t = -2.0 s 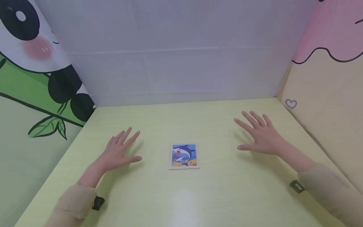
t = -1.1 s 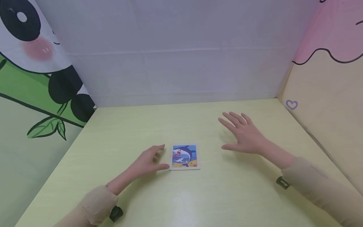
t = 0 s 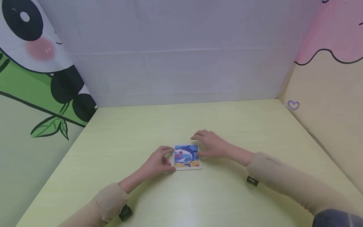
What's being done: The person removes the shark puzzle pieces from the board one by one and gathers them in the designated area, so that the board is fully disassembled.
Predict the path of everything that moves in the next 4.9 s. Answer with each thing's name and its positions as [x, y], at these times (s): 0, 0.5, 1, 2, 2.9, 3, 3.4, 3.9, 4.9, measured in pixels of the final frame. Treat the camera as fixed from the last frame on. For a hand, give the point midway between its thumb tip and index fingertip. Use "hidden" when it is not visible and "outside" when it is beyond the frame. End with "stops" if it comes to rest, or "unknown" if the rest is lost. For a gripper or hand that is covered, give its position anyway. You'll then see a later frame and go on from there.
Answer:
light blue corner puzzle piece: [194, 149] [194, 148] [193, 148] [194, 148] [216, 134] [220, 133] [236, 128] [242, 128] [242, 128]
right hand: [189, 146] [187, 149] [186, 149] [188, 148] [209, 134] [214, 132] [229, 127] [235, 127] [234, 128]

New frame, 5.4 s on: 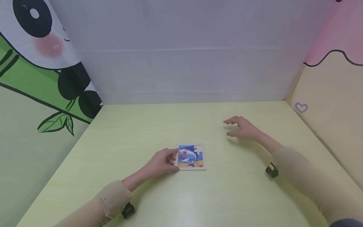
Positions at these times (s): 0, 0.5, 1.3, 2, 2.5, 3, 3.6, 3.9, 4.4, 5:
dark blue shark-fin puzzle piece: [191, 148] [191, 148] [191, 148] [190, 148] [190, 147] [192, 145] [208, 136] [216, 132] [228, 130] [231, 130]
right hand: [220, 128] [195, 139] [187, 151] [186, 149] [186, 148] [187, 145] [204, 136] [212, 132] [224, 130] [228, 130]

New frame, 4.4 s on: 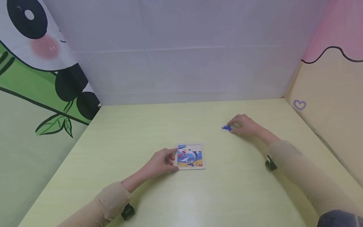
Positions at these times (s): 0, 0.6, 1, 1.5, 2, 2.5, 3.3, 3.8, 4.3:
right hand: [224, 129] [227, 128] [227, 128] [227, 128] [227, 128] [215, 127] [182, 145] [180, 153] [179, 152]

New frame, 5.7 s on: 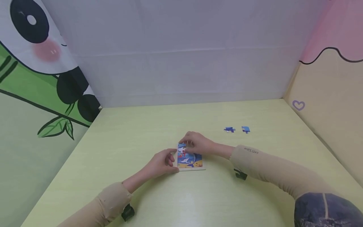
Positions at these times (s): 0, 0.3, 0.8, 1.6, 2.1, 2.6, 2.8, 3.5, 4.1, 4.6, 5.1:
blue and white corner puzzle piece: [181, 147] [186, 141] [199, 132] [214, 129] stops
right hand: [178, 147] [182, 141] [194, 131] [208, 129] [210, 130] [210, 130] [210, 130] [211, 130] [197, 136] [190, 154] [189, 157]

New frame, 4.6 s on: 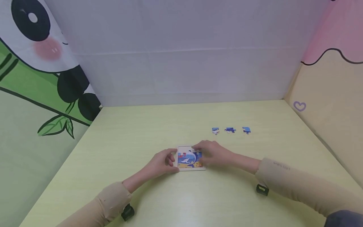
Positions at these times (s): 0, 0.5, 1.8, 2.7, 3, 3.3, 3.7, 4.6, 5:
blue shark-body edge puzzle piece: [197, 156] [197, 156] [198, 155] [222, 151] [232, 148] [242, 145] [248, 144] [251, 144] [251, 143]
right hand: [190, 154] [189, 157] [192, 156] [217, 150] [227, 148] [236, 145] [242, 144] [245, 144] [245, 143]

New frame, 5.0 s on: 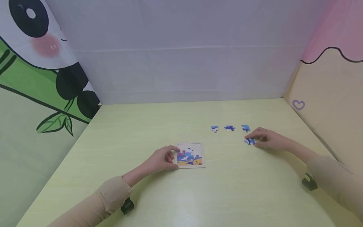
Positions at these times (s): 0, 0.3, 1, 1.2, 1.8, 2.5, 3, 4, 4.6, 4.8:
right hand: [244, 141] [244, 141] [244, 141] [244, 141] [244, 141] [245, 141] [244, 141] [226, 140] [193, 149] [188, 153]

